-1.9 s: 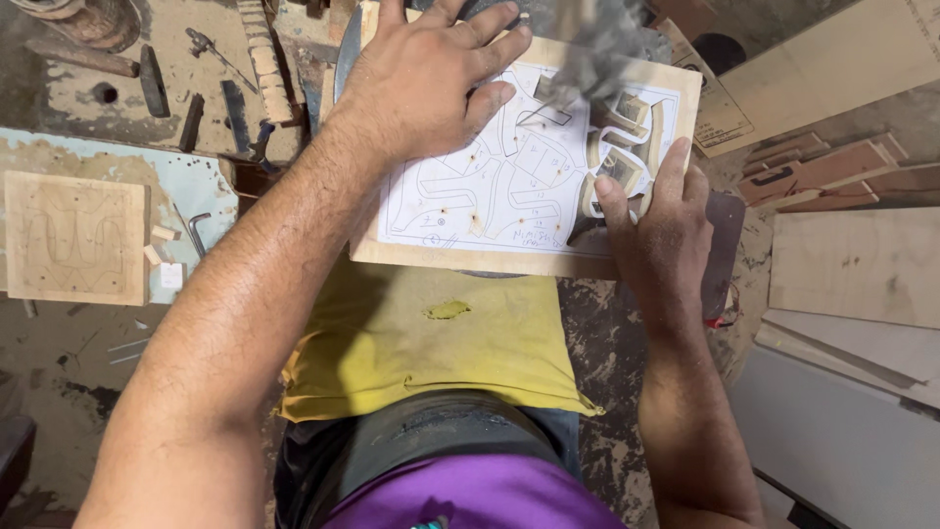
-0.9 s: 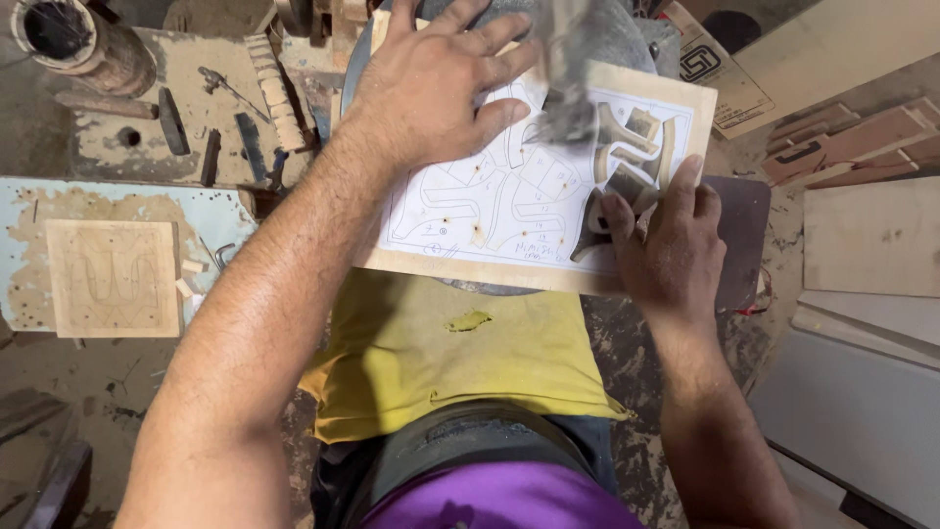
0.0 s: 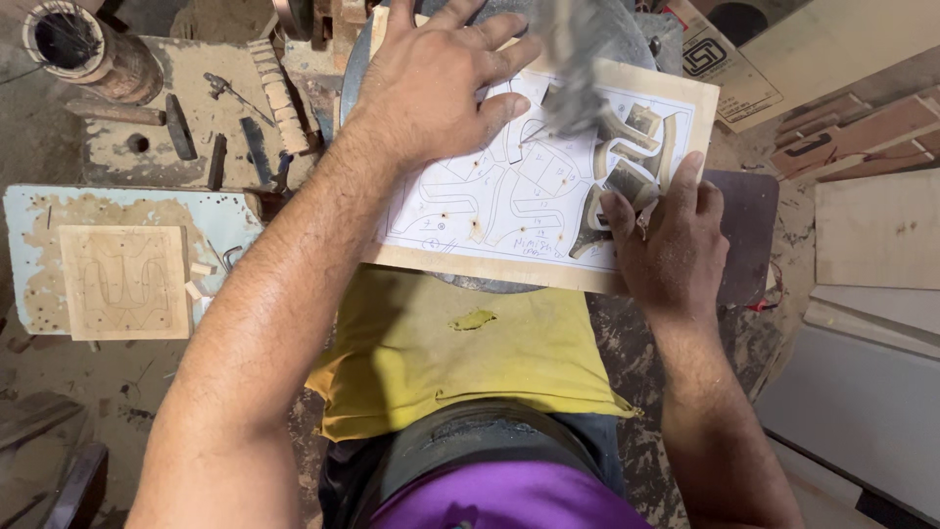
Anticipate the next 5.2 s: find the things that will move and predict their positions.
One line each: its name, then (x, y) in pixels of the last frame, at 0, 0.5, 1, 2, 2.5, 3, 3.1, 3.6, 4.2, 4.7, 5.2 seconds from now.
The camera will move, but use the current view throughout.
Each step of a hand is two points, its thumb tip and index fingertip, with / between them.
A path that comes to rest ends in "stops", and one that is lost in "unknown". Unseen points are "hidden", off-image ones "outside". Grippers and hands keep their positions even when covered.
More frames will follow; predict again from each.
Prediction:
wooden board with paper template: (532, 162) (528, 163) (527, 165) (530, 167) (528, 169) (515, 163) (512, 162) (517, 156) (516, 174) (528, 166) (561, 140)
small white branched wooden cutout: hidden hidden hidden hidden hidden hidden hidden hidden hidden (204, 170) (211, 290)
left hand: (517, 105)/(527, 52) (515, 107)/(529, 48) (519, 106)/(529, 45) (515, 103)/(526, 46) (511, 109)/(512, 64) (502, 110)/(506, 65) (497, 106)/(519, 44) outside (469, 137)/(472, 66) (253, 179)/(180, 157) (242, 287)/(194, 300)
right hand: (607, 204)/(699, 155) (603, 207)/(697, 160) (598, 208)/(694, 167) (660, 134)/(639, 132) (689, 104)/(649, 104) (677, 216)/(627, 215) (677, 213)/(630, 212) (678, 208)/(635, 198) (683, 201)/(637, 195) (688, 206)/(648, 206) (692, 199)/(667, 196)

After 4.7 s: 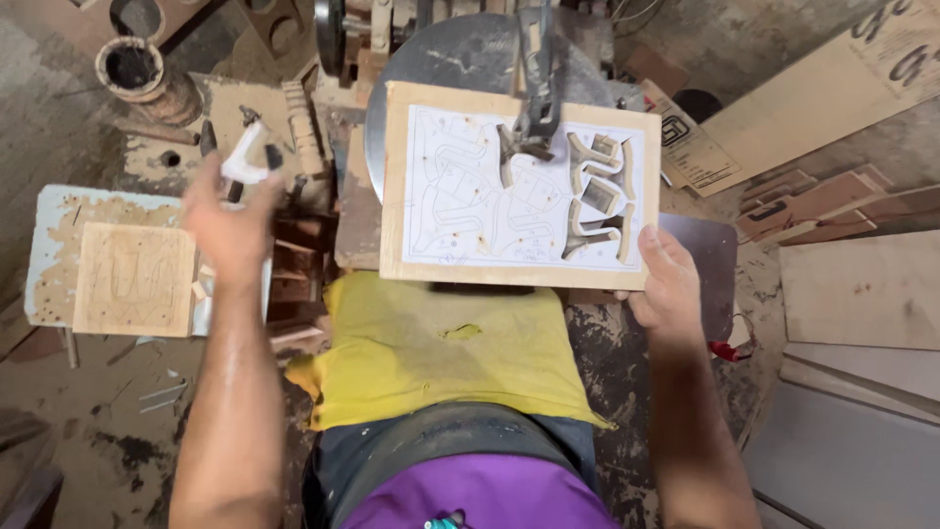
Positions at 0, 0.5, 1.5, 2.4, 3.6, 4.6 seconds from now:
wooden board with paper template: (520, 191) (549, 173) (495, 185) (495, 174) (483, 182) (448, 180)
small white branched wooden cutout: (245, 159) (214, 287) (191, 291) stops
left hand: (279, 178)/(218, 153) (239, 291)/(189, 299) (483, 164)/(485, 113) (503, 150)/(481, 143) (363, 261)/(317, 239) (411, 253)/(391, 252)
right hand: (654, 231)/(620, 231) (656, 223)/(637, 223) outside (488, 72)/(530, 56) (618, 43)/(632, 24) (567, 224)/(579, 213)

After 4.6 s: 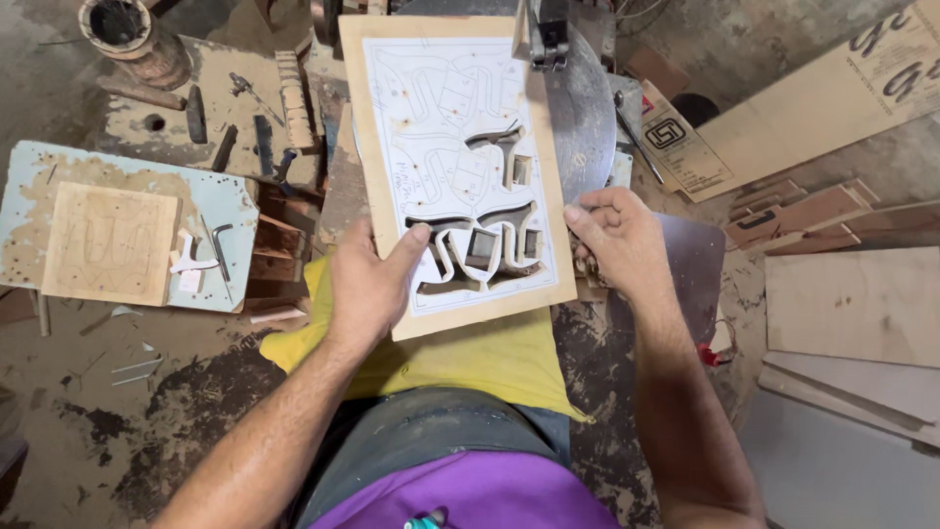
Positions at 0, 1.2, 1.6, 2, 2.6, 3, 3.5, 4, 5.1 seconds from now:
wooden board with paper template: (458, 169) (479, 126) (482, 125) (483, 121) (470, 131) stops
left hand: (419, 237)/(398, 236) (408, 178)/(410, 160) (411, 175)/(408, 159) (413, 174)/(411, 155) (409, 174)/(408, 160) (413, 163)/(347, 96) (501, 133)/(500, 101) (496, 134)/(494, 82) (474, 112)/(489, 73)
right hand: (573, 219)/(584, 210) (557, 163)/(508, 133) (557, 161)/(511, 134) (559, 162)/(512, 124) (554, 150)/(541, 149) (579, 118)/(592, 98) (562, 44)/(568, 50) (563, 79)/(588, 37) (518, 128)/(558, 109)

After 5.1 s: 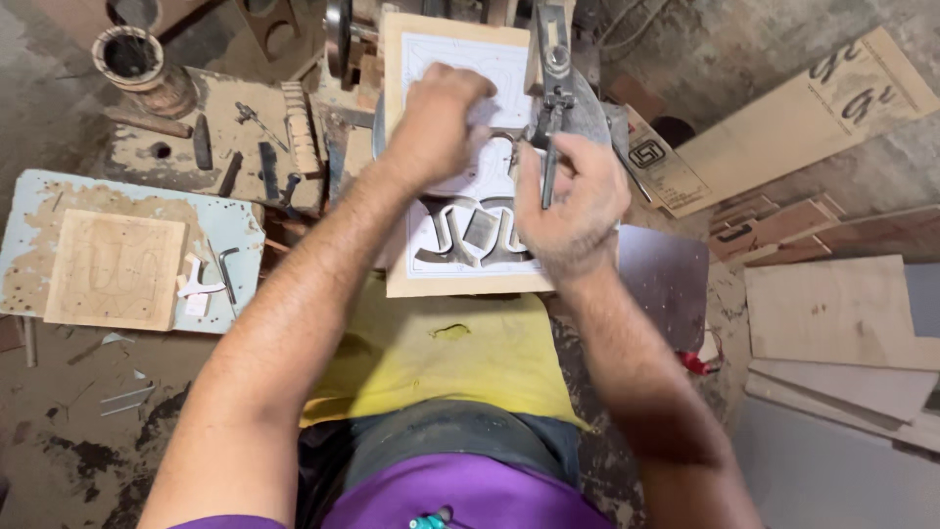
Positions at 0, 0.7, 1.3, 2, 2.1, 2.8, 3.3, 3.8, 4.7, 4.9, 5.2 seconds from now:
wooden board with paper template: (470, 156) (483, 172) (522, 167) (518, 156) (516, 155) (510, 154) (526, 158) stops
left hand: (481, 139)/(496, 104) (461, 181)/(434, 120) (465, 175)/(457, 119) (462, 177)/(439, 130) (472, 186)/(436, 139) (477, 182)/(441, 135) (471, 168)/(454, 117) stops
right hand: (530, 156)/(567, 140) (635, 15)/(654, 4) (600, 204)/(613, 182) (622, 164)/(628, 152) (609, 134)/(613, 102) (567, 141)/(573, 101) (566, 163)/(589, 127) (570, 115)/(563, 85) (562, 111)/(563, 74) (564, 108)/(562, 74) (567, 108)/(565, 67)

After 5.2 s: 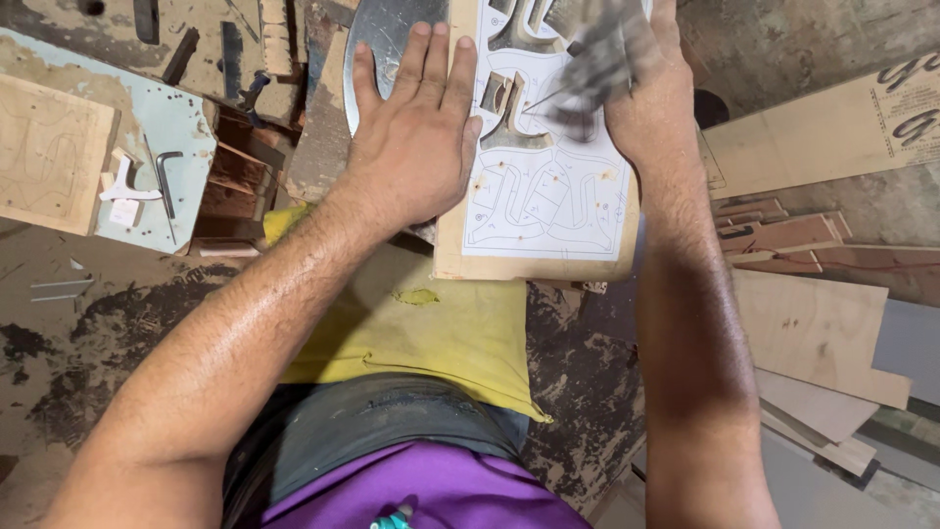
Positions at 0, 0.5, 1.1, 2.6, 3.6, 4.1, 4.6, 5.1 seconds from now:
wooden board with paper template: (543, 115) (537, 112) (537, 109) (548, 137) (549, 134) (549, 131) stops
left hand: (469, 122)/(457, 42) (466, 116)/(458, 35) (465, 111)/(457, 31) (497, 53)/outside (507, 45)/outside (505, 42)/(523, 0) (508, 43)/outside (475, 92)/(483, 22)
right hand: (615, 57)/outside (608, 54)/(619, 7) (617, 53)/(615, 2) (587, 197)/(648, 167) (592, 191)/(651, 165) (592, 190)/(652, 162) (592, 189)/(653, 159) (620, 126)/(653, 68)

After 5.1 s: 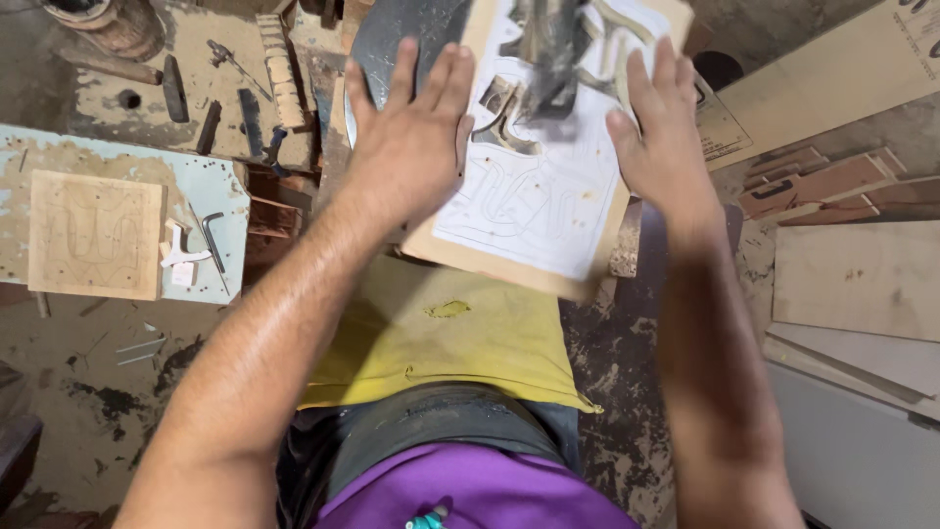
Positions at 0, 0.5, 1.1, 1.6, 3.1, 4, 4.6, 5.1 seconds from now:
wooden board with paper template: (546, 129) (520, 108) (467, 141) (458, 123) stops
left hand: (463, 114)/(460, 50) (452, 153)/(420, 94) (438, 94)/(439, 34) (453, 73)/(477, 26) (382, 161)/(331, 96) (382, 165)/(330, 97) (381, 158)/(329, 91) (380, 148)/(333, 77)
right hand: (614, 115)/(636, 53) (587, 71)/(580, 7) (472, 318)/(509, 257) (560, 90)/(560, 57) (550, 98)/(539, 68) (550, 100)/(551, 40) (557, 103)/(536, 87) (555, 98)/(552, 40)

